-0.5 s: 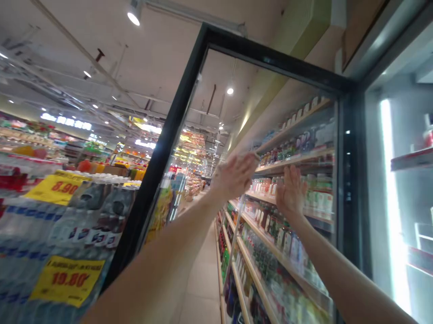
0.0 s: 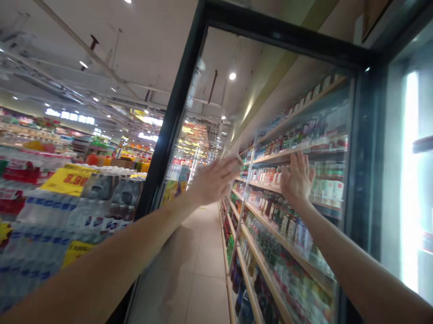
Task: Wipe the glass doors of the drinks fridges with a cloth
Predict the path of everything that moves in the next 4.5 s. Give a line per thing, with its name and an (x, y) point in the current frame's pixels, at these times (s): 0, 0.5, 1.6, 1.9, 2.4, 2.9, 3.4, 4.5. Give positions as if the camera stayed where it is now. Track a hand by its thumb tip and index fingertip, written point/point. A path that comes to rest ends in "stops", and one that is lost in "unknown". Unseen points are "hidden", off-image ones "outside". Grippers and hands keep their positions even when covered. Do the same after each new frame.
small pale wiping cloth: (225, 168) (198, 174) (240, 277) (234, 205) (237, 246) (219, 220) (200, 197) (224, 216)
left hand: (232, 195)/(245, 182) (207, 206)/(217, 189) (241, 295)/(258, 286) (244, 233)/(255, 217) (240, 259)/(256, 252) (221, 232)/(237, 224) (205, 223)/(217, 209) (223, 223)/(239, 212)
right hand: (284, 168)/(291, 153) (282, 176)/(290, 161) (281, 181)/(286, 165) stops

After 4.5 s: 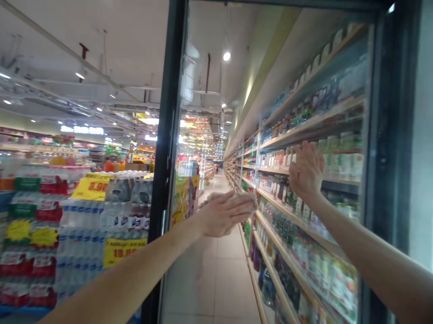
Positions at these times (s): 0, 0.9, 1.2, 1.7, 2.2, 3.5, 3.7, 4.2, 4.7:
small pale wiping cloth: (233, 204) (253, 173) (251, 165) (242, 159) (235, 156) (253, 161) (203, 135) (204, 170) (233, 215)
left hand: (234, 211)/(249, 199) (252, 188)/(266, 175) (253, 174)/(262, 156) (251, 172)/(255, 154) (245, 166)/(247, 148) (258, 169)/(264, 152) (230, 148)/(224, 130) (220, 182)/(215, 163) (236, 223)/(241, 203)

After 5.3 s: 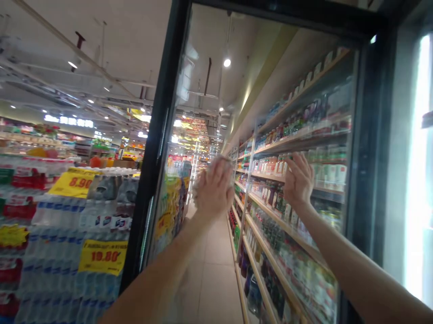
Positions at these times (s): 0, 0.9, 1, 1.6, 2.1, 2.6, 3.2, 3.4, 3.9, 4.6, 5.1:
small pale wiping cloth: (215, 176) (183, 150) (190, 155) (231, 171) (228, 159) (204, 143) (218, 150) (235, 157) (232, 159) (243, 185) (255, 232)
left hand: (238, 194)/(239, 173) (214, 162)/(204, 142) (213, 163)/(203, 144) (242, 182)/(244, 163) (244, 173)/(245, 154) (231, 158)/(227, 137) (237, 160)/(232, 139) (255, 176)/(258, 156) (209, 167)/(204, 144) (222, 205)/(218, 183) (220, 226)/(217, 204)
right hand: (288, 170)/(284, 158) (290, 171)/(284, 158) (290, 170)/(284, 158) (290, 171)/(284, 159) (290, 171)/(284, 159) (292, 171)/(285, 159) (291, 171)/(285, 159) (293, 172)/(287, 158) (223, 161)/(229, 144) (243, 200)/(239, 183) (257, 244)/(250, 227)

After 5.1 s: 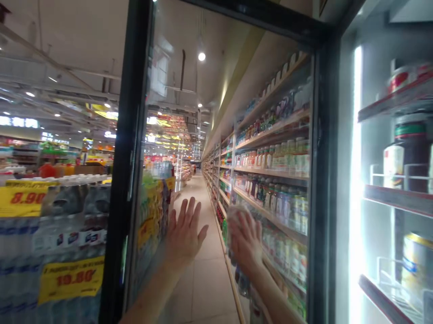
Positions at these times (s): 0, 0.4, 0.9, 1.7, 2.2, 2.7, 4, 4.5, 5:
small pale wiping cloth: (238, 223) (228, 237) (236, 254) (252, 261) (257, 254) (235, 253) (246, 242) (270, 232) (287, 222)
left hand: (205, 223)/(201, 203) (205, 232)/(202, 212) (204, 258)/(203, 236) (200, 279)/(200, 255) (199, 277)/(198, 256) (199, 275)/(199, 252) (202, 266)/(203, 244) (206, 256)/(206, 234) (204, 236)/(196, 214)
right hand: (240, 234)/(234, 220) (239, 252)/(229, 237) (239, 269)/(231, 253) (251, 276)/(248, 256) (257, 268)/(253, 250) (240, 266)/(233, 249) (246, 252)/(241, 237) (263, 237)/(262, 221) (273, 228)/(273, 212)

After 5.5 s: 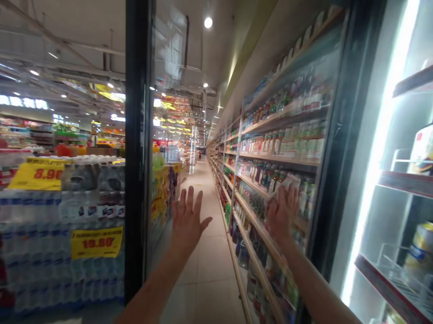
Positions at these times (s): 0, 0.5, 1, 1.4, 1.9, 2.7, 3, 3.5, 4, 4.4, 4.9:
small pale wiping cloth: (286, 192) (296, 191) (275, 181) (275, 171) (258, 173) (263, 160) (307, 150) (304, 147) (287, 125) (299, 120) (246, 119)
left hand: (207, 215)/(201, 194) (207, 215)/(200, 194) (203, 204)/(198, 181) (205, 198)/(197, 172) (219, 179)/(210, 151) (221, 180)/(212, 151) (221, 179)/(213, 151) (205, 166)/(197, 137) (206, 167)/(197, 135) (187, 140)/(176, 111) (187, 140)/(175, 115)
right hand: (264, 204)/(269, 189) (278, 201)/(285, 187) (266, 195)/(269, 180) (267, 184)/(269, 169) (260, 184)/(259, 170) (259, 173)/(264, 156) (287, 156)/(296, 142) (288, 150)/(296, 136) (271, 138)/(275, 123) (280, 128)/(286, 114) (243, 134)/(242, 118)

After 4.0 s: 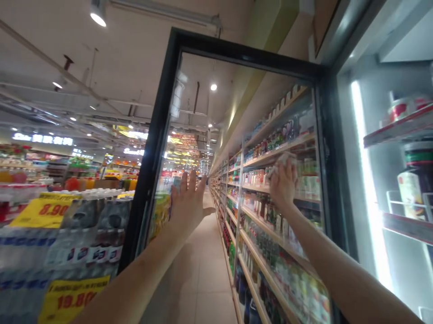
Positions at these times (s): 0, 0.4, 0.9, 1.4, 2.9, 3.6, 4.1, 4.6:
small pale wiping cloth: (283, 167) (294, 163) (248, 163) (236, 176) (215, 193) (210, 210) (233, 254) (219, 258)
left hand: (212, 206)/(205, 177) (197, 181)/(189, 158) (196, 181)/(189, 161) (197, 183)/(190, 162) (216, 199)/(216, 182) (223, 225)/(221, 207) (230, 265)/(238, 248) (217, 271)/(229, 255)
right hand: (271, 178)/(274, 165) (278, 170)/(282, 157) (245, 175)/(244, 161) (240, 186)/(237, 170) (220, 216)/(214, 195) (260, 204)/(262, 187) (257, 216)/(260, 198) (258, 216)/(260, 198)

